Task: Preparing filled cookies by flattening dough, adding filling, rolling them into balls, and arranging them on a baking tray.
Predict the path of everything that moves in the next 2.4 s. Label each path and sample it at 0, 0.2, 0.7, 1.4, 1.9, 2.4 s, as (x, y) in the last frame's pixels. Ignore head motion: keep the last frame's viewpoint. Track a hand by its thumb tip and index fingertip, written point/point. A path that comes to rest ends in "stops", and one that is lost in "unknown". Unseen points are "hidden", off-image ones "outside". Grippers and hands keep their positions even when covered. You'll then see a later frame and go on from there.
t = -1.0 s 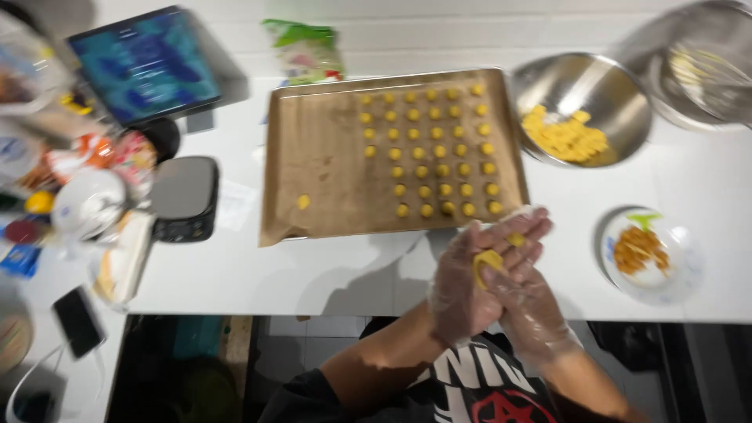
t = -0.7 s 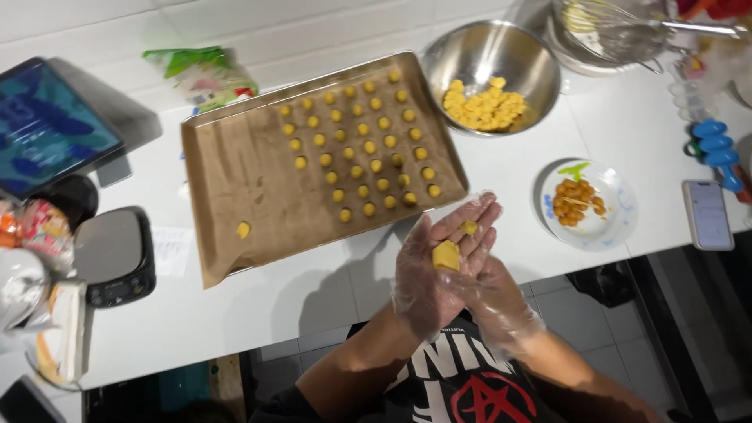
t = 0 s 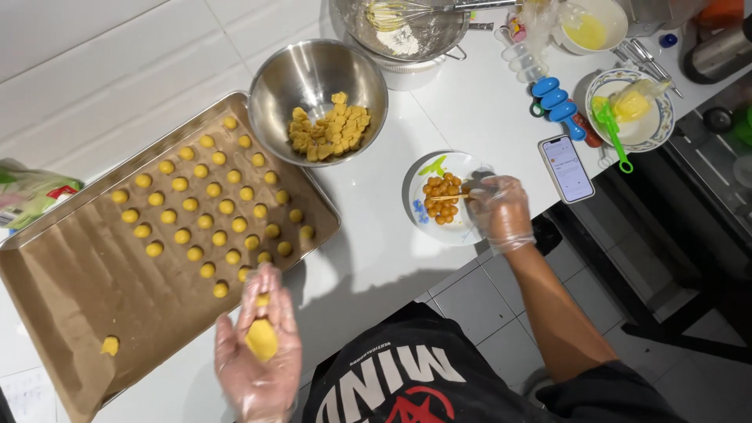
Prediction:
flattened yellow dough disc: (261, 340) (255, 349) (271, 339) (263, 355) (256, 361) (251, 361)
small yellow dough piece: (262, 301) (250, 310) (265, 301) (255, 316) (248, 320) (244, 322)
small thin metal spoon: (454, 196) (450, 196) (486, 191) (480, 202) (473, 201) hidden
left hand: (221, 317)/(255, 275) (212, 331)/(242, 293) (228, 324)/(252, 283) (218, 342)/(243, 298) (211, 349)/(237, 303) (206, 351)/(232, 305)
right hand: (476, 196)/(486, 185) (463, 191)/(466, 180) (506, 195)/(509, 211) (508, 211)/(500, 205) (506, 209)/(496, 205) (490, 204)/(483, 199)

